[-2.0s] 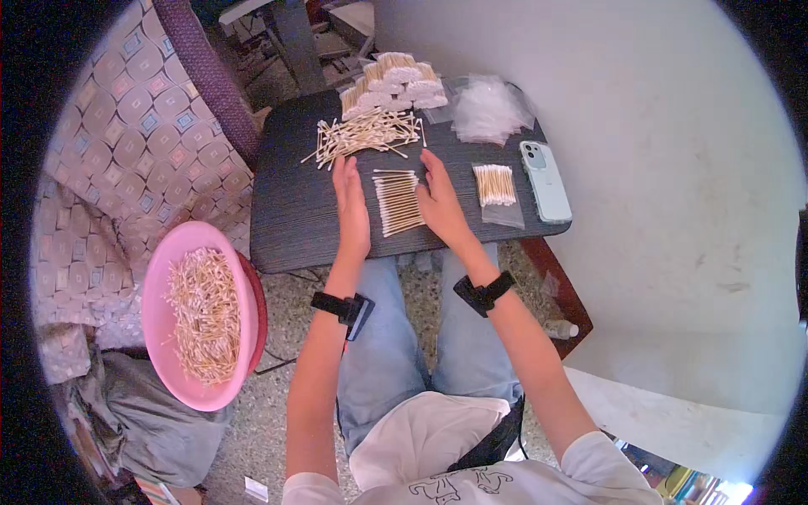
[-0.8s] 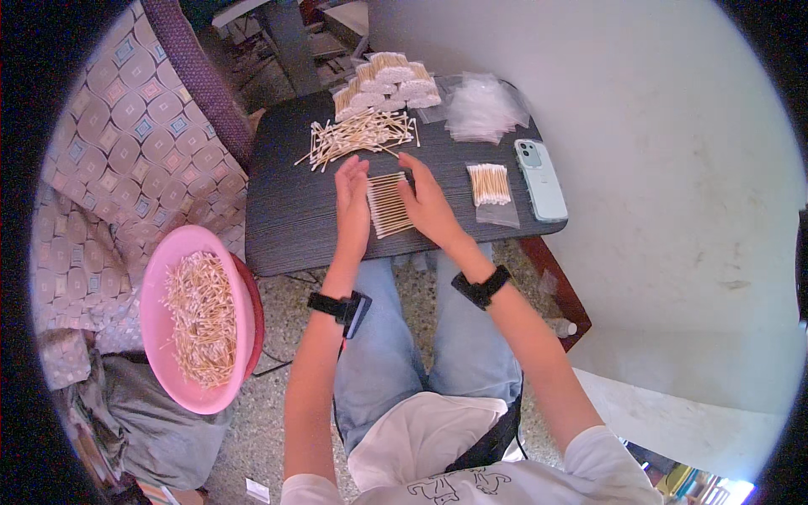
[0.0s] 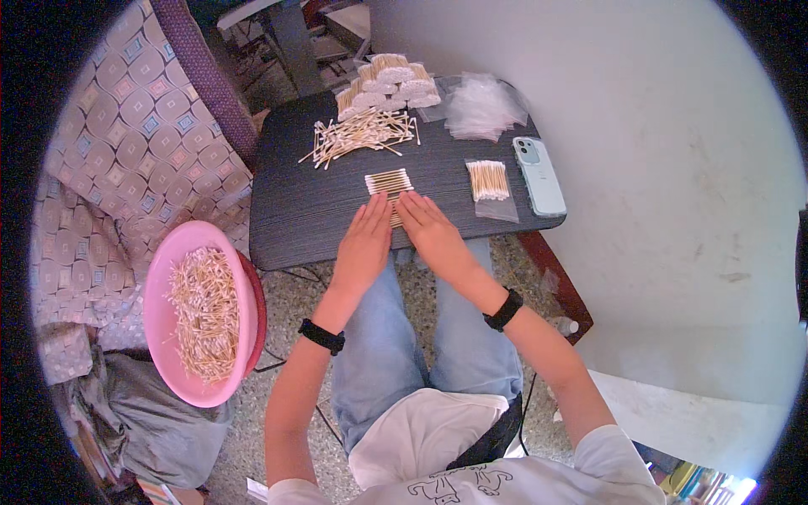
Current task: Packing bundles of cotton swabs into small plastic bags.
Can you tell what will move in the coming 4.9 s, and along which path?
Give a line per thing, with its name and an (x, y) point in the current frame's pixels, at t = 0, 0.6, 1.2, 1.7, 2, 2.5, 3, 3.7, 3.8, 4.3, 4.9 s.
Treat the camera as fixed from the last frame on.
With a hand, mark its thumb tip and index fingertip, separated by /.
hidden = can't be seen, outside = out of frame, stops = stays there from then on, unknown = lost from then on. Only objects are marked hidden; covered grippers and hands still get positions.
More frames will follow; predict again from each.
small clear plastic bag of cotton swabs: (490, 186) (490, 186) (490, 186) (490, 186) (490, 186) (490, 186) (490, 192) (488, 207) stops
bundle of wooden cotton swabs: (394, 213) (395, 217) (409, 252) (422, 284) (428, 310) (460, 292) (496, 244) (508, 238) stops
left hand: (387, 229)/(387, 201) (388, 227)/(393, 205) (386, 228)/(385, 220) (419, 289)/(416, 268) (423, 261)/(446, 280) (467, 237)/(481, 246) (480, 226)/(480, 217) (499, 242)/(505, 213) (498, 239)/(504, 212) (500, 243)/(511, 227) (500, 239)/(508, 225)
right hand: (411, 228)/(400, 202) (404, 225)/(401, 207) (405, 224)/(405, 218) (431, 301)/(432, 292) (422, 323)/(426, 325) (466, 303)/(451, 318) (497, 250)/(489, 265) (512, 246)/(503, 258) (512, 245)/(503, 257) (511, 234)/(503, 245) (506, 250)/(512, 243)

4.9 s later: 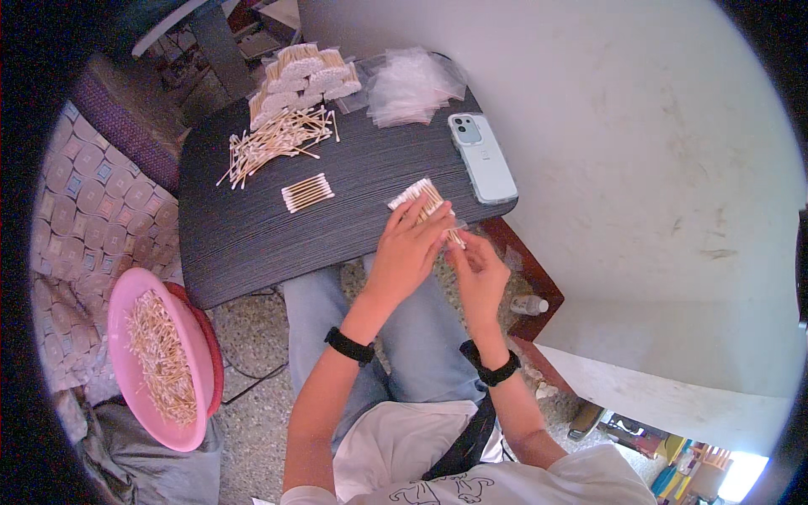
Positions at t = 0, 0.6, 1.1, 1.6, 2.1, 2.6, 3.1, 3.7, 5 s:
small clear plastic bag of cotton swabs: (423, 205) (420, 205) (420, 204) (416, 205) (431, 242) (428, 290) (422, 285) (377, 218) (400, 237)
left hand: (441, 236)/(449, 217) (438, 235)/(445, 221) (434, 232)/(445, 218) (433, 234)/(443, 222) (424, 239)/(425, 206) (423, 276)/(414, 267) (404, 263)/(417, 256) (368, 207)/(377, 197) (408, 247)/(404, 225)
right hand: (451, 246)/(458, 236) (447, 244)/(454, 232) (444, 234)/(458, 217) (439, 232)/(446, 209) (455, 225)/(448, 217) (442, 245)/(432, 236) (429, 257)/(422, 225) (381, 211)/(383, 195) (415, 192)/(413, 198)

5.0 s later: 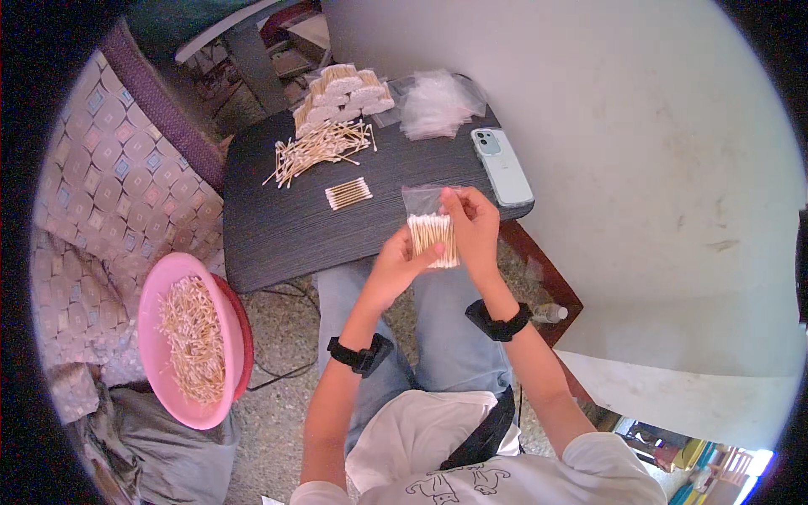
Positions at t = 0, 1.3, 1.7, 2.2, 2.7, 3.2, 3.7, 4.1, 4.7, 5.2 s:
small clear plastic bag of cotton swabs: (432, 234) (422, 214) (423, 219) (445, 190) (445, 190) (445, 190) (445, 190) (445, 190) (436, 199) (408, 206)
small bundle of wooden cotton swabs: (348, 193) (348, 193) (348, 193) (351, 193) (349, 199) (354, 214) (360, 229) (391, 271) (461, 196) (447, 231)
left hand: (438, 242)/(435, 225) (413, 201)/(417, 196) (402, 191)/(412, 197) (348, 210)/(332, 179) (346, 211)/(347, 193) (344, 209)/(343, 204) (355, 236)/(353, 231) (382, 280)/(373, 274) (441, 246)/(453, 219) (416, 237)/(415, 217)
right hand: (445, 195)/(443, 201) (429, 202)/(425, 196) (433, 187)/(436, 194) (389, 210)/(377, 183) (362, 206)/(357, 193) (361, 212)/(359, 205) (371, 233)/(370, 225) (392, 278)/(397, 282) (466, 201)/(472, 205) (451, 234)/(457, 248)

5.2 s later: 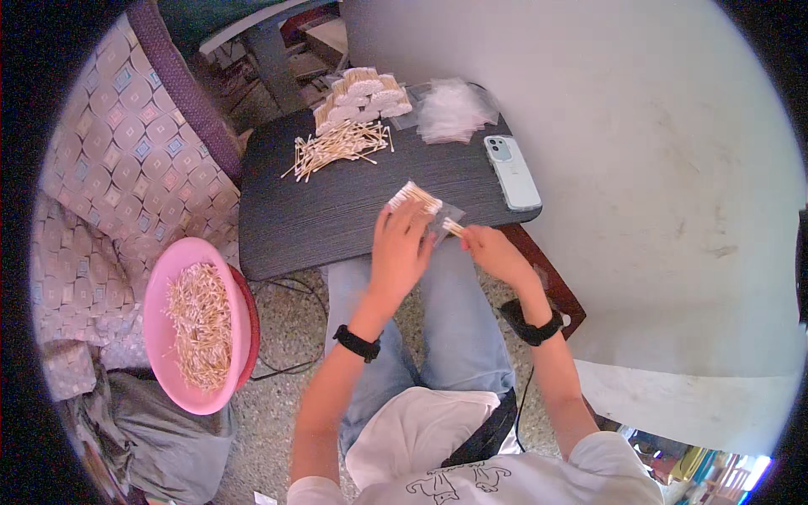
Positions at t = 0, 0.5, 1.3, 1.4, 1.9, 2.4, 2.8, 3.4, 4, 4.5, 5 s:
left hand: (426, 235)/(426, 216) (431, 222)/(430, 207) (434, 225)/(433, 208) (432, 226)/(433, 208) (435, 233)/(441, 206) (438, 235)/(445, 211) (438, 233)/(444, 211) (439, 236)/(442, 212) (413, 215)/(416, 194) (420, 219)/(420, 196) (417, 217)/(412, 191)
right hand: (460, 234)/(465, 248) (460, 242)/(460, 260) (457, 235)/(457, 254) (454, 235)/(454, 258) (455, 224)/(453, 247) (450, 236)/(450, 246) (455, 240)/(461, 232) (456, 237)/(458, 228) (446, 227)/(448, 223) (449, 222)/(452, 217) (447, 221)/(449, 216)

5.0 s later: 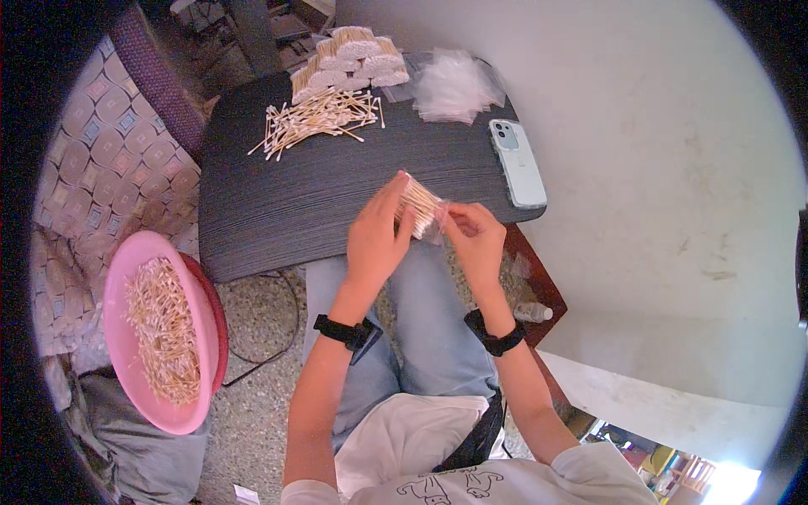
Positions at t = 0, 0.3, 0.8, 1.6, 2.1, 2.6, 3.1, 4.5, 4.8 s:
small clear plastic bag of cotton swabs: (419, 206) (423, 207) (426, 208) (426, 213) (437, 230) (408, 200) (404, 203) (438, 187) (427, 187)
left hand: (409, 208)/(405, 177) (410, 206)/(406, 179) (409, 209)/(412, 180) (408, 209)/(412, 184) (428, 237)/(420, 203) (398, 200)/(395, 183) (388, 196)/(394, 185) unknown
right hand: (442, 214)/(444, 208) (445, 216)/(450, 215) (445, 222)/(449, 213) (437, 217)/(437, 204) (434, 191)/(415, 176) (403, 198)/(397, 174) (392, 193)/(394, 176) (448, 156)/(447, 164) (442, 154)/(442, 163)

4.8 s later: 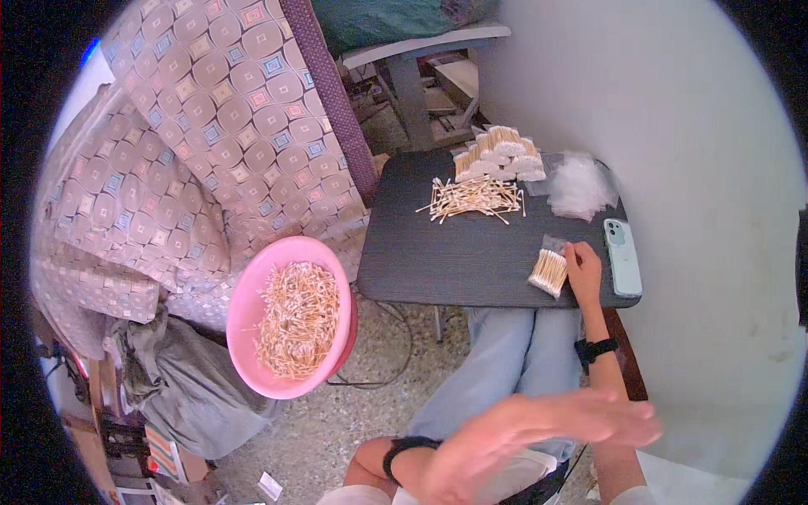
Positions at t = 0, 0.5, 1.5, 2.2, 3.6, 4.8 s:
left hand: outside/(614, 465) outside (385, 492)/outside unknown
right hand: (564, 244)/(563, 253) (562, 246)/(561, 253) (566, 246)/(564, 253) (567, 248)/(567, 254) (565, 247)/(563, 254) (661, 388)/(613, 324)

